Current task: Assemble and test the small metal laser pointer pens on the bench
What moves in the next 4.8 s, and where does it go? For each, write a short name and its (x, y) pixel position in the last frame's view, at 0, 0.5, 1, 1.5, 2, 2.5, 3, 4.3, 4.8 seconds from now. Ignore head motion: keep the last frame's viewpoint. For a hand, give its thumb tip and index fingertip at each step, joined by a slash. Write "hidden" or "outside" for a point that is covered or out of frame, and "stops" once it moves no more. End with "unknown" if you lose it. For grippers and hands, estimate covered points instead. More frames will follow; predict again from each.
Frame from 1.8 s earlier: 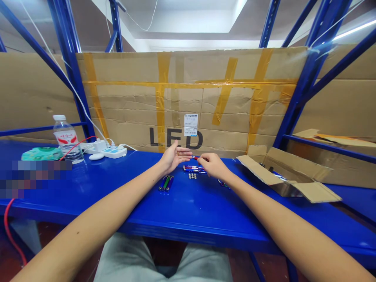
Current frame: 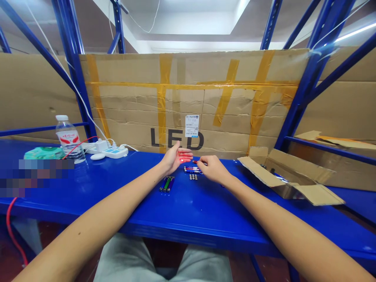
left hand: (178, 141)/(191, 150) (175, 139)/(192, 148) (196, 159)/(197, 157) (190, 155)/(191, 156) (186, 160)/(188, 160) (184, 164)/(187, 164) (187, 163)/(190, 165) (173, 174)/(174, 174) (174, 177)/(175, 176)
right hand: (198, 162)/(202, 170) (197, 161)/(203, 169) (197, 159)/(199, 167) (201, 158)/(203, 157) (204, 159)/(201, 160) (203, 164)/(199, 166) (200, 165)/(195, 165) (186, 179)/(176, 179) (181, 187)/(173, 189)

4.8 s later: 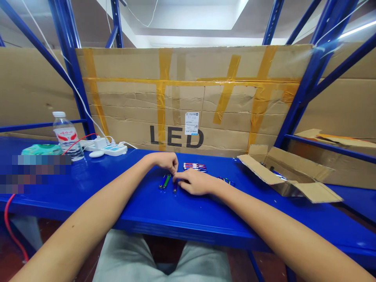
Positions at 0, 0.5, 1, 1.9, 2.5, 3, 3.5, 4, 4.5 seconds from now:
purple metal laser pen barrel: (175, 183) (215, 158) (206, 163) (202, 167) (199, 168) (201, 170) (201, 168) stops
silver button cell battery: hidden hidden (190, 175) (186, 177) hidden hidden hidden (187, 177) (197, 165)
silver button cell battery: hidden hidden (190, 173) (185, 173) (197, 166) hidden hidden hidden hidden
left hand: (174, 175)/(174, 174) (192, 178)/(191, 175) (190, 174)/(191, 175) (182, 175)/(182, 175) (197, 168)/(200, 170) (186, 177)/(188, 176) (186, 178)/(186, 177) (185, 176)/(187, 177) (197, 164)/(198, 165)
right hand: (180, 184)/(173, 187) (209, 156)/(211, 156) (203, 163)/(205, 164) (199, 171)/(200, 167) (199, 173)/(198, 175) (202, 176)/(196, 176) (201, 175)/(199, 177) stops

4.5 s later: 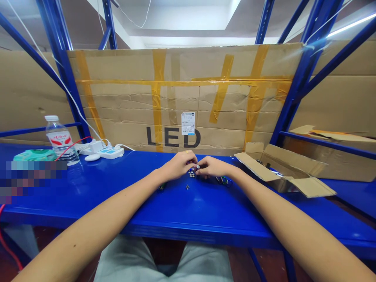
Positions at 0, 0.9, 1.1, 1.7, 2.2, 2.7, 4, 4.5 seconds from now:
purple metal laser pen barrel: (198, 167) (198, 166) (198, 164) (198, 159) (201, 157) (197, 160) stops
small laser pen head cap: (187, 187) (187, 187) (187, 187) (187, 187) (188, 186) (188, 154) (190, 156) (192, 159)
left hand: (195, 164)/(196, 165) (199, 164)/(202, 167) (198, 163)/(201, 167) (197, 159)/(201, 154) (184, 187)/(188, 187) (187, 158)/(189, 159) (190, 159)/(190, 162) (191, 160)/(192, 162)
right hand: (197, 174)/(198, 176) (196, 172)/(198, 173) (196, 169)/(199, 172) (195, 166)/(200, 169) (195, 159)/(204, 165) (195, 162)/(198, 167) (199, 160)/(196, 160) (194, 161)/(196, 163)

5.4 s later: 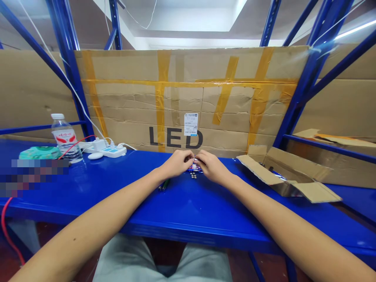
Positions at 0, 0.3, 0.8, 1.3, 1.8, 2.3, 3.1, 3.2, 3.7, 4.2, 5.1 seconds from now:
purple metal laser pen barrel: (196, 161) (197, 158) (197, 159) (195, 159) (196, 158) (193, 160) (184, 152) (184, 152) (189, 159) (192, 162) (194, 153)
purple pen tip section: hidden hidden hidden hidden (220, 181) (204, 157) (194, 155) (194, 155) (198, 153) (197, 154) (203, 152)
left hand: (193, 160)/(193, 163) (192, 158)/(193, 160) (199, 169)/(205, 150) (201, 170)/(197, 152) (203, 169)/(198, 152) (199, 166)/(199, 156) (195, 154)/(190, 153) (195, 154)/(189, 152) (192, 151)/(191, 152) (198, 157)/(197, 155) (189, 151)/(189, 152)
right hand: (196, 160)/(195, 164) (202, 162)/(198, 158) (194, 157)/(200, 157) (204, 165)/(213, 167) (219, 182)/(222, 180) (202, 161)/(202, 161) (194, 161)/(187, 155) (194, 162)/(189, 159) (200, 154)/(196, 152) (199, 154)/(196, 153) (204, 155)/(202, 152)

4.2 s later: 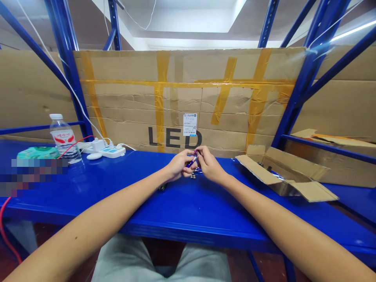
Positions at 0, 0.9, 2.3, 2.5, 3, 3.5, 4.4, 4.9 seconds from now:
purple metal laser pen barrel: (191, 162) (193, 153) (198, 153) stops
left hand: (197, 158)/(196, 155) (188, 151)/(187, 152) (171, 137)/(186, 145) stops
right hand: (198, 154)/(195, 153) (203, 155)/(201, 152) (200, 153)/(198, 158) (200, 154)/(198, 160) (199, 155)/(194, 158) (201, 154)/(199, 160) (199, 155)/(194, 157) (199, 155)/(194, 157)

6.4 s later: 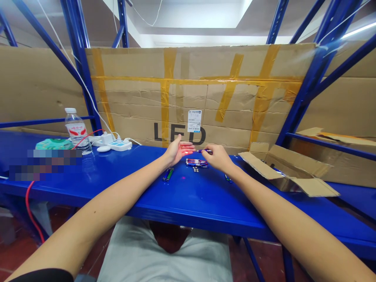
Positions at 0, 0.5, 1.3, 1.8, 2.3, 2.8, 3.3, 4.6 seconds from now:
purple metal laser pen barrel: (202, 151) (203, 147) (198, 151) (198, 152) (198, 149) (196, 154) (195, 159) (196, 159)
left hand: (180, 134)/(193, 142) (179, 134)/(193, 143) (195, 152)/(197, 151) (192, 151)/(193, 152) (195, 146)/(193, 147) (190, 154)/(190, 155) (190, 158)/(190, 159) (174, 168)/(173, 168)
right hand: (203, 151)/(202, 154) (205, 147)/(202, 150) (198, 152)/(193, 151) (205, 152)/(203, 152) (206, 153)/(202, 152) (204, 155)/(202, 156) (203, 159)/(201, 161) (177, 176)/(171, 175)

